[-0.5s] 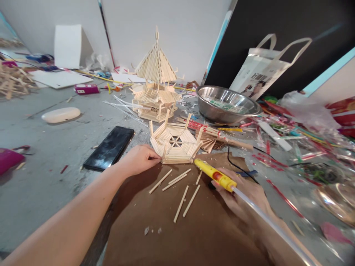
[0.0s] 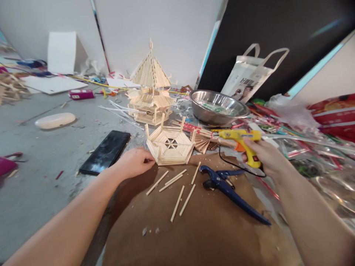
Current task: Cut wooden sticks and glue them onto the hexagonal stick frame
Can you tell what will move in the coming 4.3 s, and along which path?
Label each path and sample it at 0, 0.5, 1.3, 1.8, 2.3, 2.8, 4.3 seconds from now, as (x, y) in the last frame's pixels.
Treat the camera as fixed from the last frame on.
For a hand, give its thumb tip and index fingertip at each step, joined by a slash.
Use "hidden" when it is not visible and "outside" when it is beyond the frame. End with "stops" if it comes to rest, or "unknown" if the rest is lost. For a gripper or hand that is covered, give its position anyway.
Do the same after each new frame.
yellow hot glue gun: (240, 138) (222, 143) (224, 146) stops
pair of short wooden sticks: (173, 180) (173, 180) (173, 180) (173, 180) (173, 180) (173, 180) (181, 174)
left hand: (153, 162)/(155, 164) (156, 168)/(161, 170) (155, 165)/(152, 168) (144, 159)/(146, 155) (138, 153)/(136, 158) (159, 163)/(159, 165) (174, 192)/(170, 197)
right hand: (244, 138)/(241, 144) (220, 137)/(219, 143) (199, 146)/(193, 140) (185, 156)/(179, 150) (176, 166)/(170, 159) (194, 160)/(191, 156) (193, 176)/(188, 177)

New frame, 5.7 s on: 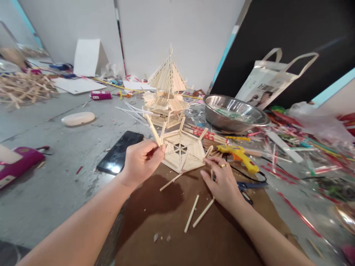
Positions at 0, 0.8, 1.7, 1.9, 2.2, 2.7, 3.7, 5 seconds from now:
pair of short wooden sticks: (155, 133) (207, 201) (205, 196) (204, 196) (203, 194) (203, 195) (200, 183) (194, 167)
short wooden stick: (171, 182) (178, 176) (188, 182) (192, 188) (196, 191) (197, 192) (200, 193) (200, 193)
left hand: (163, 149)/(156, 160) (191, 206)/(185, 207) (190, 204)/(184, 206) (189, 205)/(182, 206) (189, 203)/(182, 205) (189, 204)/(184, 204) (194, 200)/(188, 209) (183, 167)/(179, 172)
right hand: (203, 171)/(203, 160) (191, 187)/(183, 178) (191, 185)/(188, 183) (198, 188)/(195, 189) (204, 182)/(202, 183) (192, 189)/(182, 175) (199, 181)/(200, 183) (198, 166)/(196, 168)

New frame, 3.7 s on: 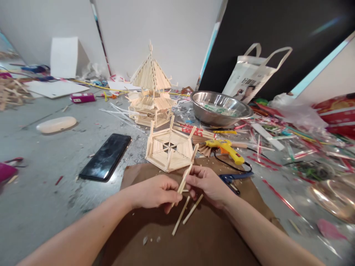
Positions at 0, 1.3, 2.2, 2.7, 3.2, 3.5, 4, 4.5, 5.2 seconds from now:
pair of short wooden sticks: (185, 180) (181, 164) (178, 165) (178, 165) (177, 165) (178, 164) (194, 174) (194, 173) (189, 170)
left hand: (181, 198)/(176, 206) (171, 165)/(168, 171) (171, 170)/(165, 173) (170, 169)/(165, 174) (172, 170)/(165, 174) (171, 170)/(167, 174) (167, 172)/(165, 176) (177, 190)/(175, 189) (180, 180)/(175, 180)
right hand: (186, 177)/(187, 179) (186, 163)/(184, 165) (182, 162)/(182, 165) (184, 162)/(181, 166) (182, 163)/(181, 165) (183, 163)/(182, 166) (192, 170)/(198, 178) (193, 173)/(197, 180) (188, 169)/(188, 173)

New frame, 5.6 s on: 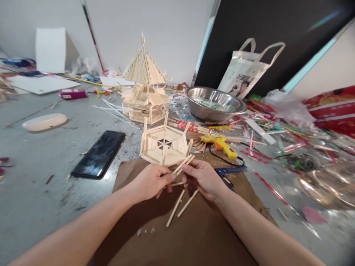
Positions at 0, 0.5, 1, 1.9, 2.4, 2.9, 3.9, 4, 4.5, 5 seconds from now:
pair of short wooden sticks: (183, 166) (180, 166) (179, 171) (174, 161) (173, 162) (171, 162) (173, 164) (179, 163) (172, 174) (177, 170)
left hand: (177, 175)/(171, 191) (176, 176)/(172, 187) (175, 177)/(169, 190) (169, 164)/(166, 163) (167, 163)/(167, 162) (167, 162)/(163, 168) (163, 162)/(162, 158) (158, 158)/(156, 154) (174, 169)/(170, 181) (172, 174)/(168, 180)
right hand: (182, 166)/(178, 166) (188, 160)/(188, 152) (181, 178)/(173, 170) (178, 163)/(175, 159) (178, 164)/(175, 159) (177, 166)/(171, 155) (184, 172)/(177, 159) (186, 173)/(179, 160) (184, 180)/(175, 163) (186, 166)/(187, 166)

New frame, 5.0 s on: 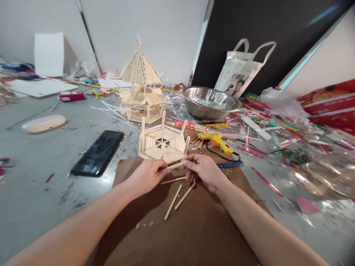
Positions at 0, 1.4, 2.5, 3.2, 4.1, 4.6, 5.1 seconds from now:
dark blue cutting pliers: (223, 167) (223, 167) (223, 167) (223, 167) (216, 176) (227, 158) (198, 162)
pair of short wooden sticks: (174, 166) (173, 158) (181, 165) (176, 167) (172, 169) (174, 163) (175, 164)
left hand: (170, 169)/(166, 175) (164, 162)/(162, 165) (176, 173)/(176, 177) (176, 173)/(177, 177) (176, 172)/(175, 180) (175, 170)/(172, 179) (173, 169)/(174, 179)
right hand: (183, 161)/(184, 161) (177, 155)/(175, 157) (179, 166)/(179, 172) (177, 168)/(175, 171) (225, 194)/(226, 180) (237, 174)/(230, 154) (208, 173)/(199, 156)

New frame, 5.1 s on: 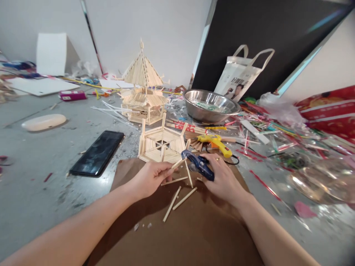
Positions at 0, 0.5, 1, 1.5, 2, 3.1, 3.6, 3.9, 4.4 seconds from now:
dark blue cutting pliers: (199, 164) (196, 170) (196, 171) (197, 171) (196, 171) (195, 167) (196, 168) (194, 167) (192, 166)
pair of short wooden sticks: (176, 166) (181, 171) (182, 172) (180, 173) (180, 171) (179, 166) (178, 168) (177, 167) (174, 167)
left hand: (174, 171)/(174, 181) (176, 174)/(174, 185) (177, 176)/(173, 187) (178, 176)/(171, 188) (177, 175)/(171, 187) (173, 172)/(173, 172) (174, 173)/(176, 173) (174, 171)/(174, 174) (172, 170)/(171, 176)
right hand: (208, 176)/(199, 158) (201, 180)/(196, 163) (201, 181)/(197, 165) (203, 182)/(199, 168) (205, 182)/(201, 171) (202, 179)/(198, 163) (204, 181)/(201, 170) (203, 178)/(202, 171) (202, 177)/(201, 170)

